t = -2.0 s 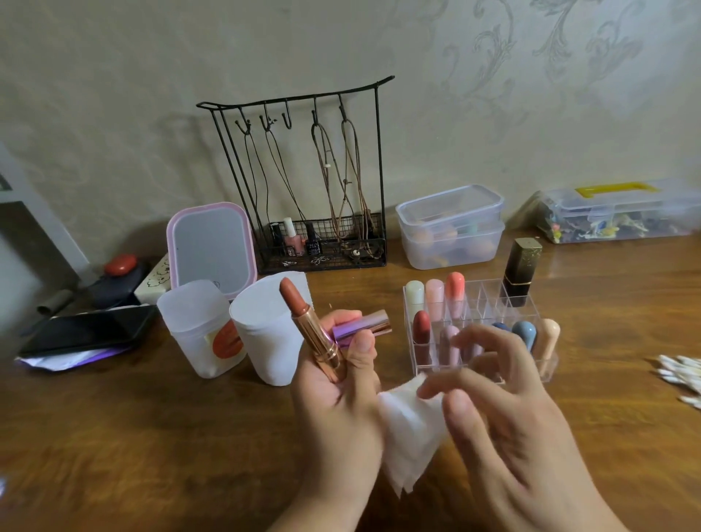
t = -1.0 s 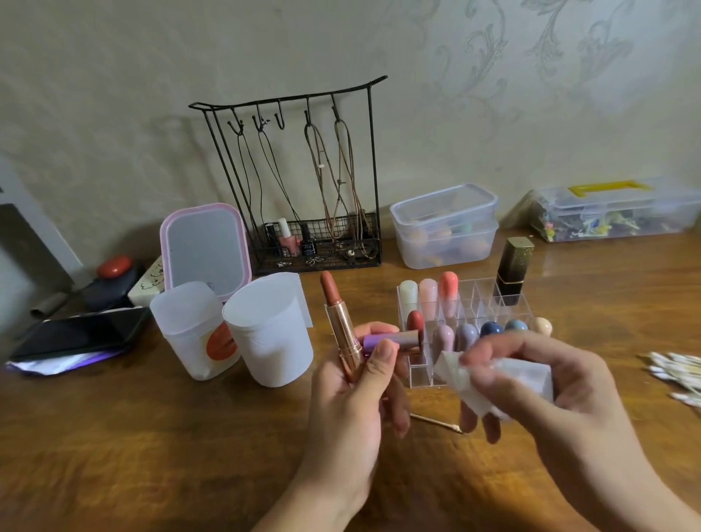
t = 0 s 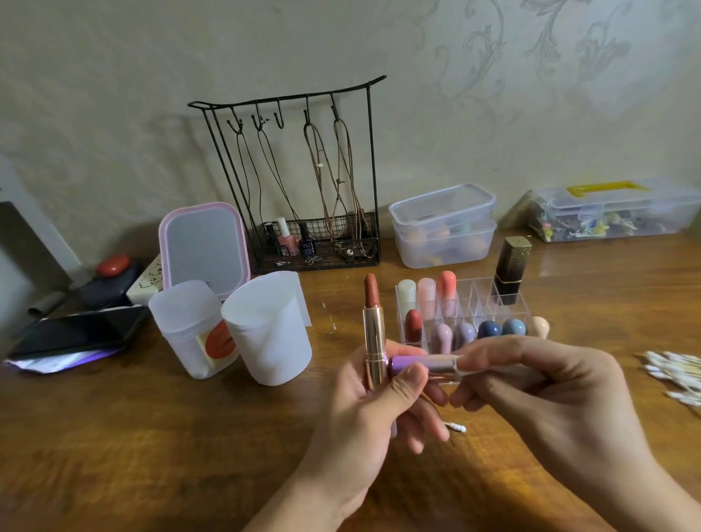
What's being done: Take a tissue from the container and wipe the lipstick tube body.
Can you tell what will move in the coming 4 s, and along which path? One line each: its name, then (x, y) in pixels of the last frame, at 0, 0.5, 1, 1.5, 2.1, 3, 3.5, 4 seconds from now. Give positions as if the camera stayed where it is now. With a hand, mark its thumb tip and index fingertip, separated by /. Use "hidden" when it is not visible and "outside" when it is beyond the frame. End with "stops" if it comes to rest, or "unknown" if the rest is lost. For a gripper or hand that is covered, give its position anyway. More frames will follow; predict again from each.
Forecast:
rose-gold lipstick tube: (376, 351) (379, 353) (365, 345) (396, 366) (377, 352) (381, 358) (370, 353) (385, 363)
metallic purple lipstick cap: (424, 366) (423, 367) (410, 356) (439, 383) (422, 375) (420, 378) (417, 373) (422, 382)
white tissue: (504, 374) (497, 373) (473, 355) (474, 373) (452, 373) (460, 379) (445, 376) (460, 397)
left hand: (428, 365)/(436, 363) (426, 368)/(430, 361) (416, 360)/(418, 354) (451, 397)/(442, 374) (427, 368)/(419, 385) (438, 389)/(433, 371) (420, 370)/(421, 373) (431, 385)/(432, 367)
right hand: (459, 379)/(461, 379) (462, 391)/(466, 345) (455, 380)/(461, 355) (465, 393)/(484, 399) (458, 374)/(453, 373) (433, 394)/(445, 411) (444, 387)/(442, 375) (457, 408)/(463, 418)

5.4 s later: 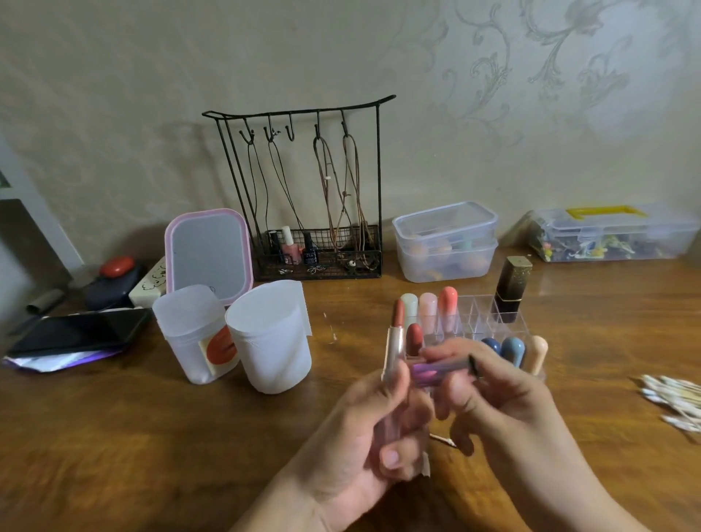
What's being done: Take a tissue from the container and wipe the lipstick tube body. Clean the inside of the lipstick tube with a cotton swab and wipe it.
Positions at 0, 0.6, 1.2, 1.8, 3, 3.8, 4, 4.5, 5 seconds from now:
rose-gold lipstick tube: (392, 365) (385, 358) (395, 366) (405, 378) (400, 403) (415, 361) (419, 372) (416, 377) (416, 377)
metallic purple lipstick cap: (441, 371) (474, 385) (493, 386) (476, 401) (461, 383) (398, 332) (416, 340) stops
pink lipstick tube: hidden hidden hidden hidden hidden hidden hidden (465, 370) (431, 378)
rounded mauve-pink lipstick cap: (442, 353) (442, 353) (442, 353) (442, 353) (442, 353) (455, 345) (459, 342) (470, 335) (465, 376)
left hand: (408, 358)/(445, 376) (386, 357)/(399, 328) (382, 353)/(396, 324) (407, 358)/(438, 374) (454, 409)/(444, 377) (428, 362)/(392, 287) (425, 374)/(395, 288) (452, 371)/(416, 305) (442, 377)/(437, 365)
right hand: (454, 396)/(419, 366) (420, 384)/(423, 407) (415, 419)/(427, 418) (405, 427)/(419, 398) (458, 384)/(454, 371) (444, 382)/(441, 338) (439, 374)/(435, 342) (460, 349)/(458, 307) (458, 382)/(459, 362)

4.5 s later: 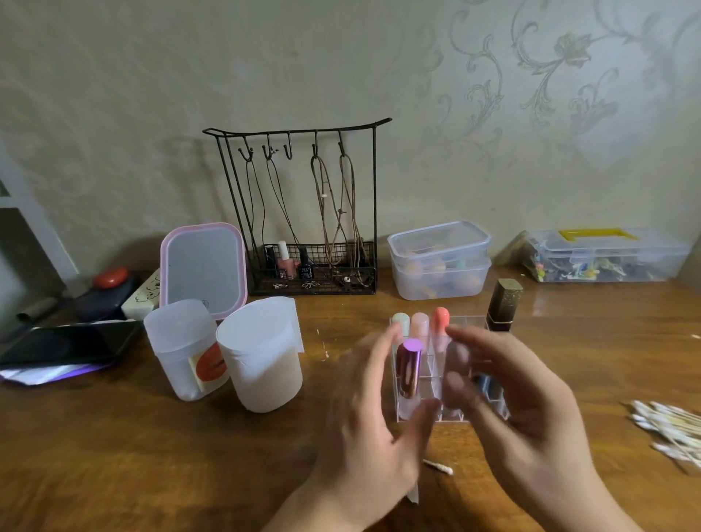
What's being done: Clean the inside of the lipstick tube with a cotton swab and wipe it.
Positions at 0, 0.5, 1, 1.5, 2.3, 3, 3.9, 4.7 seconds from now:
white tissue: (413, 491) (413, 491) (413, 491) (413, 491) (414, 426) (399, 459) (422, 442) (395, 377)
pink lipstick tube: (452, 395) (418, 403) (329, 349) (346, 359) (365, 369) (385, 380) (416, 391) (493, 360)
rounded mauve-pink lipstick cap: (457, 361) (451, 403) (423, 423) (428, 439) (426, 452) stops
left hand: (441, 395)/(406, 327) (429, 402)/(425, 389) (351, 352)/(350, 339) (346, 353)/(365, 346) (356, 362)/(393, 363) (384, 374)/(404, 368) (423, 413)/(423, 388) (408, 397)/(403, 361)
right hand: (447, 374)/(447, 331) (443, 410)/(446, 387) (408, 438)/(431, 427) (402, 427)/(425, 414) (427, 409)/(425, 427) (433, 411)/(412, 416) (403, 426)/(419, 400) (482, 392)/(484, 366)

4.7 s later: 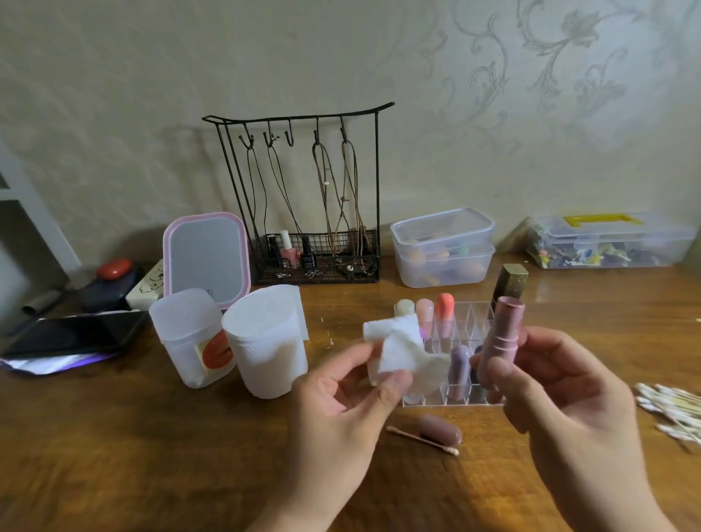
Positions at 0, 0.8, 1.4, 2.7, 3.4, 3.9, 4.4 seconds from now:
white tissue: (405, 356) (417, 360) (407, 369) (409, 383) (403, 375) (400, 377) (400, 381)
pink lipstick tube: (501, 341) (427, 378) (419, 394) (404, 383) (403, 387) (396, 388) (394, 383)
left hand: (416, 379)/(410, 344) (419, 389)/(433, 365) (418, 385)/(425, 365) (406, 375)/(419, 383) (398, 372)/(415, 379) (392, 373)/(409, 379) (397, 374)/(415, 382)
right hand: (490, 373)/(492, 348) (430, 416)/(434, 378) (413, 413)/(407, 401) (408, 411)/(427, 468) (420, 433)/(417, 464) (409, 453)/(412, 466) (419, 443)/(425, 473)

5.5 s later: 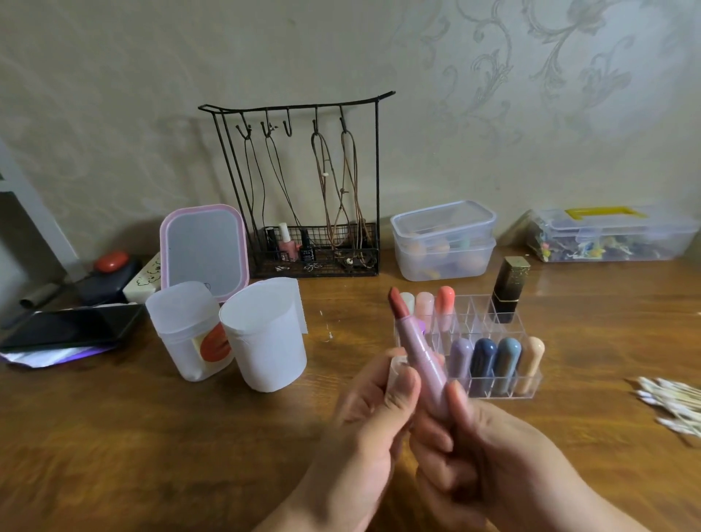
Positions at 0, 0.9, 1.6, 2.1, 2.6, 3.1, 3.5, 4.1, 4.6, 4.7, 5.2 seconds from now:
white tissue: (396, 375) (450, 407) (478, 441) (459, 460) (460, 476) (464, 486) (463, 483) (470, 452) (472, 453) (475, 455) (468, 445)
pink lipstick tube: (423, 360) (478, 385) (505, 421) (485, 410) (488, 419) (494, 427) (494, 426) (498, 424) stops
wooden cotton swab: hidden hidden hidden (592, 356) (534, 396) (524, 418) (526, 426) (561, 419) (559, 420) (550, 426) (548, 427)
left hand: (429, 369)/(449, 367) (493, 399)/(493, 396) (526, 428)/(528, 428) (494, 414)/(521, 424) (492, 421)/(524, 431) (499, 433)/(530, 435) (501, 432)/(522, 447) (530, 451)/(516, 437) (536, 466)/(511, 437) (537, 470)/(516, 441) (536, 467)/(499, 434)
right hand: (456, 387)/(442, 451) (689, 363)/(688, 365) (657, 403)/(690, 416) (606, 364)/(599, 363) (540, 408)/(525, 403) (529, 426)/(517, 415) (533, 428)/(516, 417) (540, 421)/(528, 417) (543, 424)/(529, 418) (541, 429)/(528, 420) (540, 430)/(527, 422)

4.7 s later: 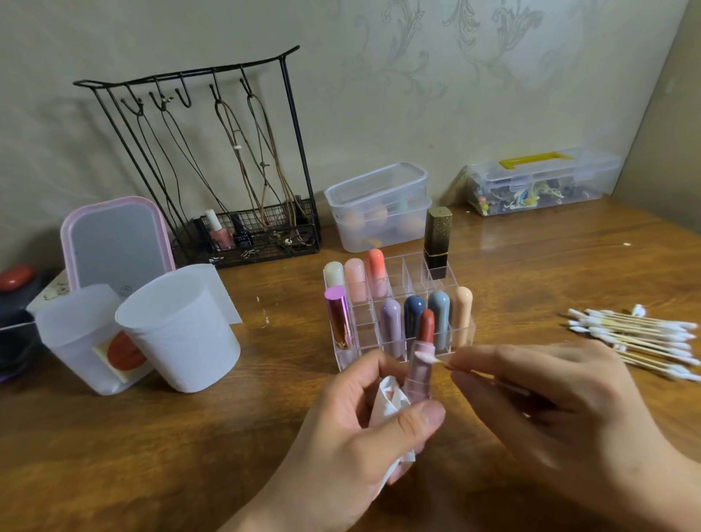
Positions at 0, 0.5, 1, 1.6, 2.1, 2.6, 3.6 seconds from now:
white tissue: (390, 417) (383, 408) (381, 401) (379, 410) (379, 409) (383, 414) (377, 407)
wooden cotton swab: (466, 372) (464, 373) (472, 363) (471, 376) (446, 410) (460, 406) (446, 403)
left hand: (448, 420)/(436, 394) (446, 418)/(421, 390) (445, 419)/(401, 395) (435, 406)/(396, 393) (452, 411)/(404, 397) (447, 414)/(401, 392) (445, 396)/(412, 373)
right hand: (455, 376)/(446, 370) (455, 378)/(446, 372) (461, 374)/(451, 368) (458, 386)/(451, 386) (438, 413)/(431, 409) (444, 401)/(449, 413) (444, 402)/(459, 423)

